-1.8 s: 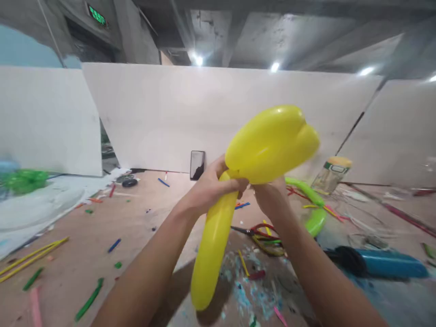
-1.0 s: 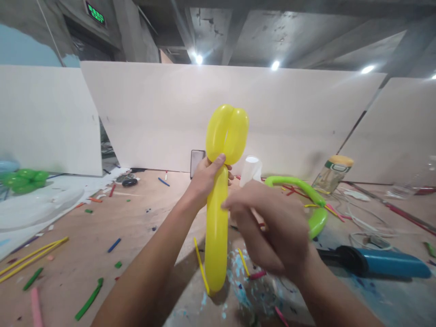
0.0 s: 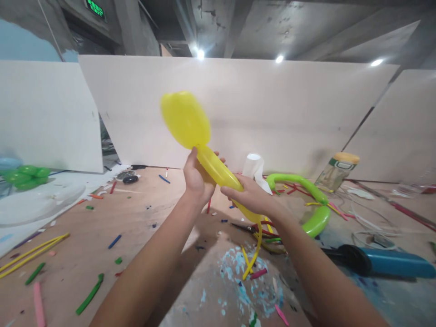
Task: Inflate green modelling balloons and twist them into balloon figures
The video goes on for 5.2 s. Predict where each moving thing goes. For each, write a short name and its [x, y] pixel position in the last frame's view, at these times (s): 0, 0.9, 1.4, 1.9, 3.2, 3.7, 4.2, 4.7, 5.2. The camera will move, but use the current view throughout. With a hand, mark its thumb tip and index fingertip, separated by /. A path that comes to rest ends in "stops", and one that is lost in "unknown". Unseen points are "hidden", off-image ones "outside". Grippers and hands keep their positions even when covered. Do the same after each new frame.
yellow twisted balloon: [210, 163] [208, 176] [212, 179] [214, 180] [204, 173] [205, 174] [218, 172] [227, 181] [222, 179]
left hand: [195, 146]/[211, 153] [194, 154]/[203, 163] [201, 157]/[205, 166] [203, 159]/[206, 166] [191, 144]/[193, 152] [191, 146]/[195, 154] [210, 153]/[216, 153] [215, 159]/[222, 156] [212, 162]/[217, 155]
right hand: [220, 188]/[223, 188] [214, 183]/[219, 204] [214, 185]/[225, 202] [216, 184]/[224, 200] [221, 187]/[226, 202] [220, 189]/[225, 202] [229, 175]/[219, 188] [233, 175]/[220, 187] [231, 181]/[214, 189]

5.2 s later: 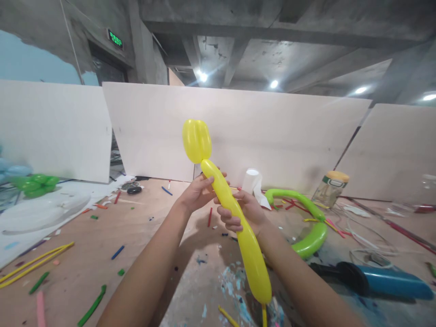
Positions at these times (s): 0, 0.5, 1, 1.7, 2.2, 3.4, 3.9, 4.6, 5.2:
yellow twisted balloon: [224, 193] [221, 187] [226, 190] [240, 187] [240, 186] [226, 185] [218, 179] [235, 188] [238, 195]
left hand: [216, 177]/[220, 171] [227, 176]/[221, 178] [210, 172]/[203, 168] [223, 195]/[220, 188] [224, 195]/[223, 191] [225, 180]/[228, 179] [231, 180]/[226, 183] [221, 187]/[218, 181] [216, 189]/[217, 184]
right hand: [232, 195]/[217, 202] [232, 198]/[232, 202] [235, 192]/[243, 204] [245, 183]/[236, 190] [245, 182]/[239, 188] [230, 195]/[229, 199] [224, 195]/[231, 198] [244, 179]/[234, 184] [241, 177]/[235, 179]

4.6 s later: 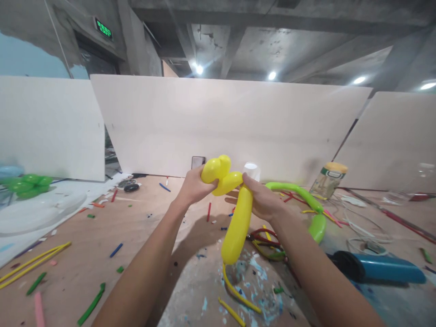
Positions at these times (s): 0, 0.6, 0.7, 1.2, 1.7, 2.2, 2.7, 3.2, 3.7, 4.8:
yellow twisted balloon: [233, 182] [235, 189] [236, 191] [244, 189] [241, 194] [236, 199] [241, 196] [247, 198] [248, 196] [243, 180]
left hand: [218, 182]/[215, 176] [214, 184]/[214, 178] [212, 186]/[215, 180] [210, 186]/[222, 185] [213, 186]/[221, 180] [224, 203]/[221, 181] [222, 198]/[230, 178] [217, 205]/[246, 188] [231, 203]/[250, 188] [210, 175]/[230, 156]
right hand: [241, 172]/[232, 178] [239, 171]/[233, 173] [237, 173]/[231, 176] [242, 179]/[243, 186] [242, 177]/[235, 180] [233, 186]/[225, 186] [240, 191]/[238, 196] [246, 202]/[241, 198] [248, 192]/[245, 190] [247, 185]/[245, 178]

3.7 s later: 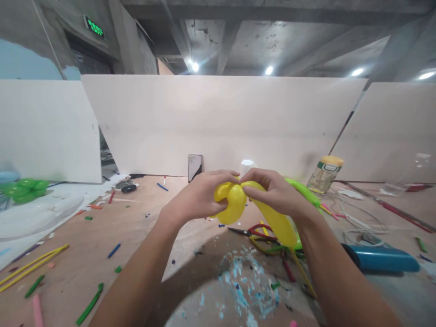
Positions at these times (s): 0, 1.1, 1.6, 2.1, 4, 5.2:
yellow twisted balloon: [242, 193] [237, 177] [237, 178] [226, 183] [208, 184] [204, 179]
left hand: [225, 200]/[244, 185] [204, 173]/[223, 153] [222, 171]/[205, 144] [204, 156]/[203, 157] [198, 165]/[203, 167] [200, 172]/[203, 175]
right hand: [242, 189]/[239, 187] [241, 182]/[239, 175] [233, 180]/[235, 177] [225, 187]/[223, 187] unknown

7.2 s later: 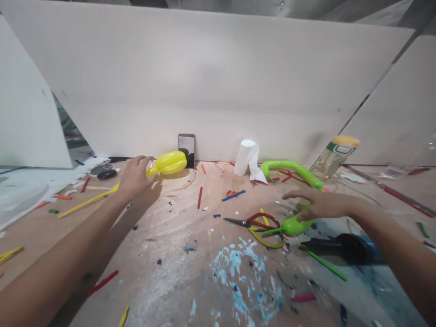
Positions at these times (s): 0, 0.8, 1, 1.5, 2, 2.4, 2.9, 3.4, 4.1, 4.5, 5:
long light green balloon: [315, 186] [222, 166] [230, 167] [224, 160] [196, 178] [192, 177] [186, 177] [177, 171] [179, 175] [159, 176] [158, 187]
right hand: [296, 213]/[280, 200] [210, 189]/[209, 145] [245, 180]/[242, 174] [238, 178]/[241, 171] [237, 188]/[232, 183] [236, 189]/[234, 183] [235, 186]/[232, 190] [234, 175]/[235, 169] [240, 179]/[232, 166] [232, 185]/[227, 170] [229, 182]/[227, 178]

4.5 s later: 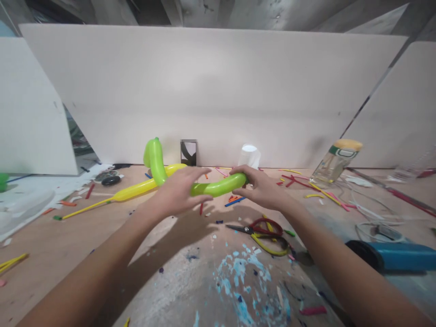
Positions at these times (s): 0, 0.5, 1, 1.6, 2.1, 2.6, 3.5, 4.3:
long light green balloon: [163, 182] [162, 192] [164, 188] [160, 187] [166, 186] [168, 186] [168, 185] [165, 183]
left hand: [205, 195]/[203, 176] [211, 203]/[204, 197] [215, 205]/[215, 195] [217, 202]/[207, 204] [211, 201]/[205, 207] [213, 204]/[208, 210] [209, 200]/[205, 207] [203, 191]/[199, 199]
right hand: [235, 190]/[230, 175] [232, 187]/[230, 183] [218, 202]/[214, 196] [218, 198]/[227, 205] [222, 195]/[227, 204] [223, 201]/[222, 208] [222, 197]/[222, 202] unknown

